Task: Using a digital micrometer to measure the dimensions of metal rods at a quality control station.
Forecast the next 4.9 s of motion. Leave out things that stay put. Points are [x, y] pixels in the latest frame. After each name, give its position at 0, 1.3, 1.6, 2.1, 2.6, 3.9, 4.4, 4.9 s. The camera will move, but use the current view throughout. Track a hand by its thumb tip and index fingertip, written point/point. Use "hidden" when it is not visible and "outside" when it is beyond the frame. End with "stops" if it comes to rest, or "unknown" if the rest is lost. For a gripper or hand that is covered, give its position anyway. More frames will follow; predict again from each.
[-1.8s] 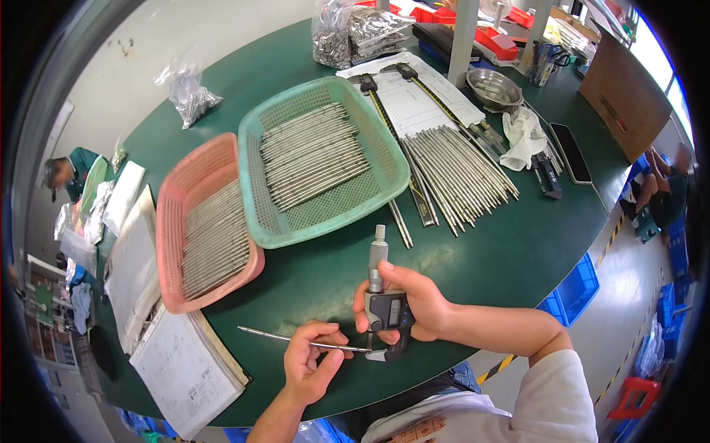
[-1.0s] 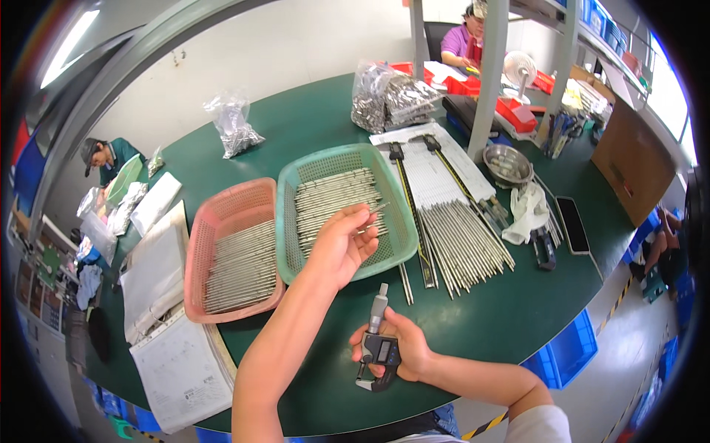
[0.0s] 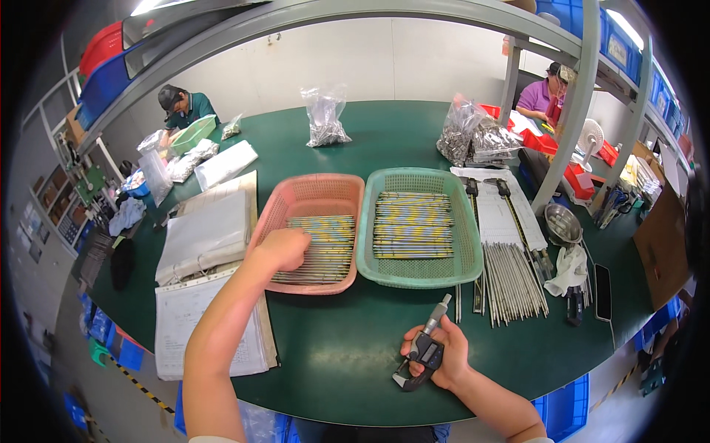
left hand: [297, 251]/[299, 249] [358, 340]/[357, 333] [360, 340]/[360, 337] [360, 341]/[357, 337] [356, 340]/[355, 335] [369, 354]/[365, 343] [371, 360]/[369, 345] [303, 319]/[372, 343]
right hand: [447, 315]/[409, 339] [462, 312]/[420, 333] [460, 314]/[417, 335] [459, 314]/[415, 336] [455, 312]/[413, 334] stops

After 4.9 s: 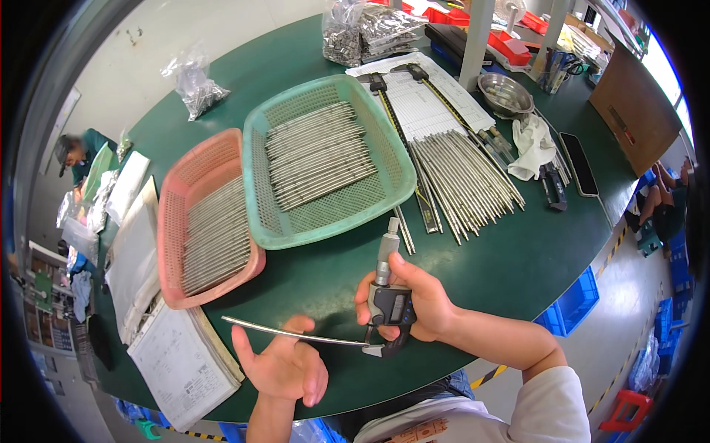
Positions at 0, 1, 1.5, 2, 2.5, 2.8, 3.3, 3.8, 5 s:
digital micrometer: [389, 302] [396, 301] [392, 306] [388, 307] [389, 305] [389, 306] [384, 305] [374, 315] [396, 300]
thin metal rod: [295, 336] [305, 333] [308, 333] [309, 332] [304, 335] [305, 336] [291, 334] [281, 331] [301, 335]
left hand: [232, 327]/[311, 327] [338, 342]/[315, 332] [342, 344]/[318, 330] [335, 336]/[325, 323] [332, 341]/[322, 325] [337, 342]/[327, 327] [319, 337]/[290, 297] [317, 333]/[243, 300] [339, 340]/[348, 337]
right hand: [397, 251]/[360, 299] [406, 246]/[364, 295] [398, 254]/[363, 303] [391, 259]/[359, 306] [398, 252]/[358, 298] [398, 252]/[360, 300] [371, 292]/[361, 304] [357, 342]/[355, 326] [405, 243]/[369, 294]

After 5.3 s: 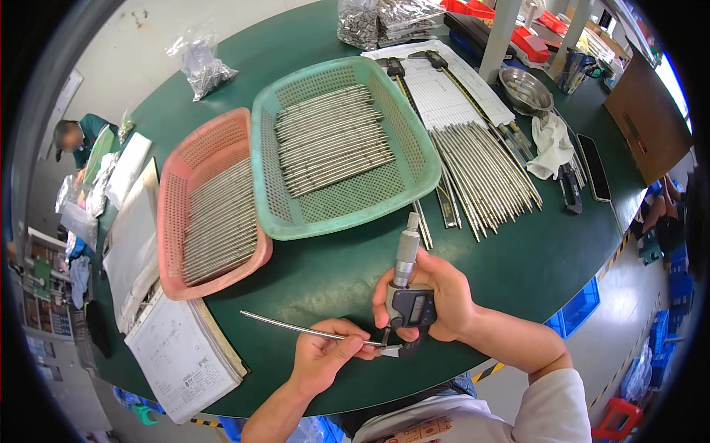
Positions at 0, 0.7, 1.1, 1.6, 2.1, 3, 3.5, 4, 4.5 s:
right hand: [419, 244]/[380, 295] [416, 248]/[377, 301] [416, 243]/[377, 294] [413, 247]/[375, 298] [412, 247]/[374, 295] [411, 253]/[375, 302] [413, 247]/[372, 297] [412, 250]/[375, 300] [406, 255]/[373, 305]

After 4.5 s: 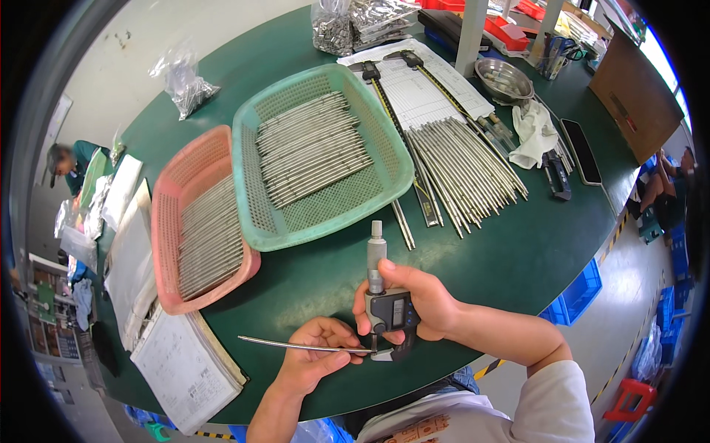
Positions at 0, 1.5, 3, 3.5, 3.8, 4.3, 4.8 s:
digital micrometer: [388, 308] [389, 293] [389, 294] [398, 290] [396, 298] [393, 301] [388, 305]
thin metal rod: hidden hidden [181, 262] [308, 333] [306, 336] stops
left hand: [346, 356]/[344, 335] [197, 225]/[199, 216] [182, 259]/[179, 257] [322, 337]/[321, 329] [326, 340]/[324, 333] stops
right hand: [386, 258]/[358, 309] [388, 249]/[360, 290] [392, 246]/[361, 288] [408, 233]/[367, 282] [401, 242]/[364, 292] [397, 245]/[361, 297] [392, 252]/[359, 302]

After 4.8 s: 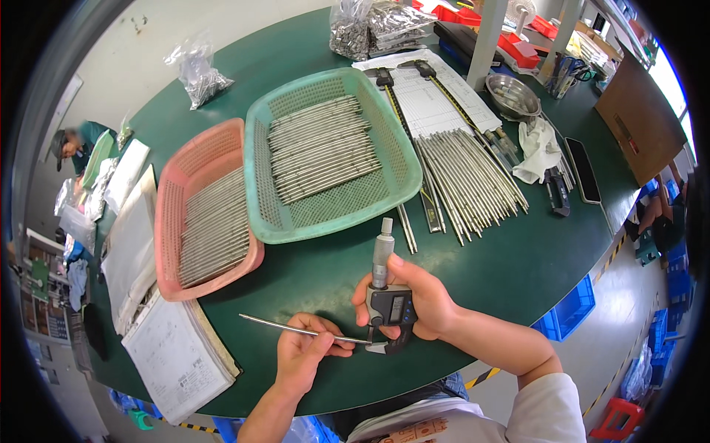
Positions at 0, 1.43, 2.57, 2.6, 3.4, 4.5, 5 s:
digital micrometer: [388, 303] [368, 307] [385, 294] [385, 293] [398, 283] [393, 297] [392, 297]
thin metal rod: [305, 332] [450, 175] hidden hidden hidden hidden hidden
thin metal rod: hidden hidden hidden hidden [248, 301] [305, 320] [306, 319]
left hand: [327, 333]/[323, 329] [469, 153]/[462, 166] [209, 235]/[213, 228] [209, 235]/[213, 227] [263, 303]/[269, 294] [315, 323]/[321, 318] [323, 326]/[323, 316]
right hand: [396, 252]/[359, 299] [366, 264]/[340, 301] [389, 250]/[358, 288] [388, 250]/[358, 288] [413, 233]/[370, 273] [406, 242]/[364, 289] [401, 247]/[362, 292]

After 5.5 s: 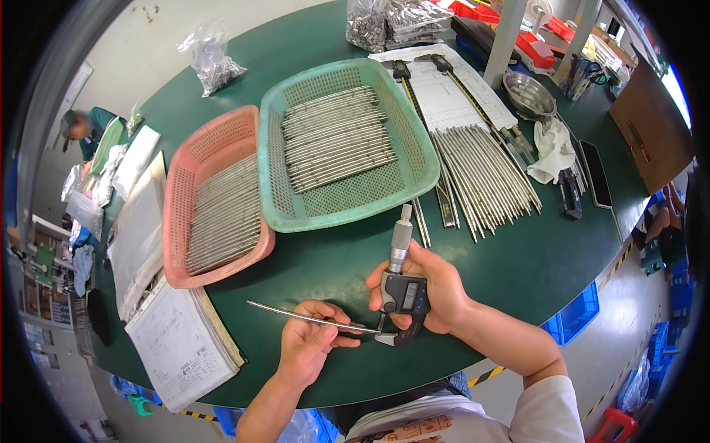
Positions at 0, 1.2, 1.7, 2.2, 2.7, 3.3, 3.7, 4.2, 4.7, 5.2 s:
digital micrometer: [404, 290] [407, 284] [405, 296] [407, 295] [402, 298] [398, 302] [391, 296] [381, 307] [382, 294] [400, 286]
thin metal rod: [313, 320] [296, 345] [307, 320] [310, 320] [309, 321] [312, 322] [315, 321] [478, 150] hidden hidden
left hand: [330, 327]/[329, 310] [286, 365]/[311, 334] [335, 332]/[318, 306] [338, 330]/[320, 310] [339, 331]/[323, 312] [346, 331]/[332, 311] [343, 332]/[332, 307] [506, 181]/[498, 174] [447, 150]/[445, 141] [217, 238]/[225, 222]
right hand: [414, 238]/[373, 282] [420, 232]/[375, 273] [419, 243]/[374, 288] [421, 243]/[378, 287] [416, 244]/[372, 290] [408, 251]/[367, 296] [402, 246]/[361, 284] [379, 259]/[355, 291] [387, 251]/[354, 287] [406, 238]/[371, 277]

